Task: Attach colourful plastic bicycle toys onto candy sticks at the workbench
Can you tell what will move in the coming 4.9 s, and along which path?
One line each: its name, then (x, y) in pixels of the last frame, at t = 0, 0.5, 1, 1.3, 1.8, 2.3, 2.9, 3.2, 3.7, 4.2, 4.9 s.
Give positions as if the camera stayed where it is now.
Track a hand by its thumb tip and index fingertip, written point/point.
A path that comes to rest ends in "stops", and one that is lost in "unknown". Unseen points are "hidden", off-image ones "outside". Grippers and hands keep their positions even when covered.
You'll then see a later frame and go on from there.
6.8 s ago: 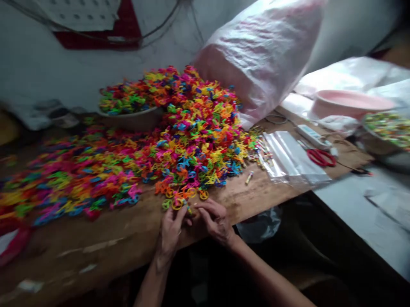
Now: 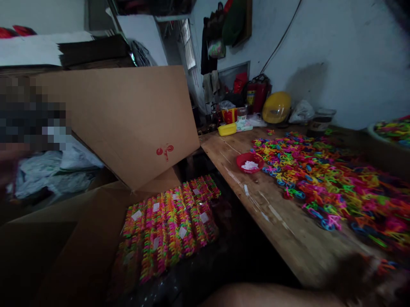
orange toy bicycle with yellow wheel: hidden hidden hidden outside outside outside outside outside (396, 286) outside outside

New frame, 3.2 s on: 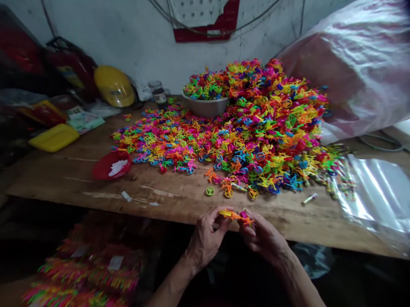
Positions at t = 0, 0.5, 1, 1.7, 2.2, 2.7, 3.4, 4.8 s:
orange toy bicycle with yellow wheel: (236, 217) (202, 193) (212, 185) (213, 187) (193, 172) (201, 182) stops
green toy bicycle with orange wheel: hidden hidden hidden hidden hidden (250, 185) (243, 185) (240, 204)
wrapped candy stick: (244, 215) (230, 205) (218, 196) (221, 196) (205, 190) (191, 185) stops
wrapped candy stick: (309, 199) (309, 199) (308, 197) (241, 199) (263, 193) (255, 198) (246, 200) (248, 206)
wrapped candy stick: (238, 187) (238, 187) (238, 187) (238, 187) (238, 187) (233, 189) (219, 187) (219, 187)
left hand: (230, 219)/(233, 208) (211, 201)/(207, 199) (223, 195)/(215, 191) (223, 197)/(221, 196) (194, 182)/(185, 174) (234, 192)/(239, 183) (247, 193)/(245, 191) (238, 206)/(241, 206)
right hand: (245, 210)/(243, 222) (251, 200)/(251, 205) (313, 196)/(318, 197) (240, 203)/(236, 202) (263, 195)/(261, 196) (254, 197)/(255, 196) (250, 206)/(245, 192) (249, 210)/(244, 206)

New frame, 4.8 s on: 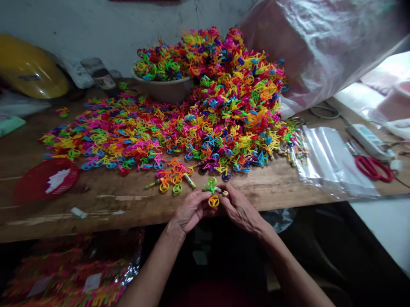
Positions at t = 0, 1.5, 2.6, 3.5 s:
green toy bicycle with orange wheel: (213, 193) (217, 194) (176, 166) (176, 166)
yellow toy bicycle with purple wheels: (225, 171) (225, 171) (221, 179) (218, 185)
left hand: (211, 194)/(215, 193) (219, 196)/(220, 197) (221, 179)/(219, 169) (217, 183)/(219, 184)
right hand: (222, 196)/(217, 193) (232, 195)/(224, 193) (227, 181)/(225, 179) (225, 183)/(221, 181)

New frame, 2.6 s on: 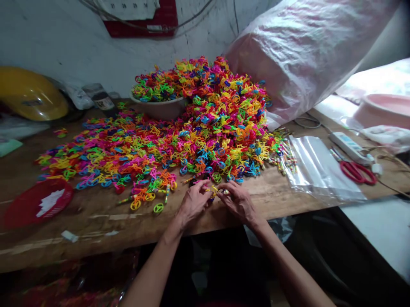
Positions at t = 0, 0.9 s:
left hand: (214, 192)/(212, 182) (210, 196)/(212, 197)

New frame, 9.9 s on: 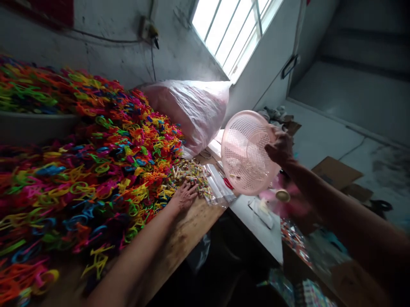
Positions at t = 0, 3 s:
pink plastic basket: (250, 153) (268, 159)
right hand: (267, 143)/(264, 126) (239, 233)/(233, 216)

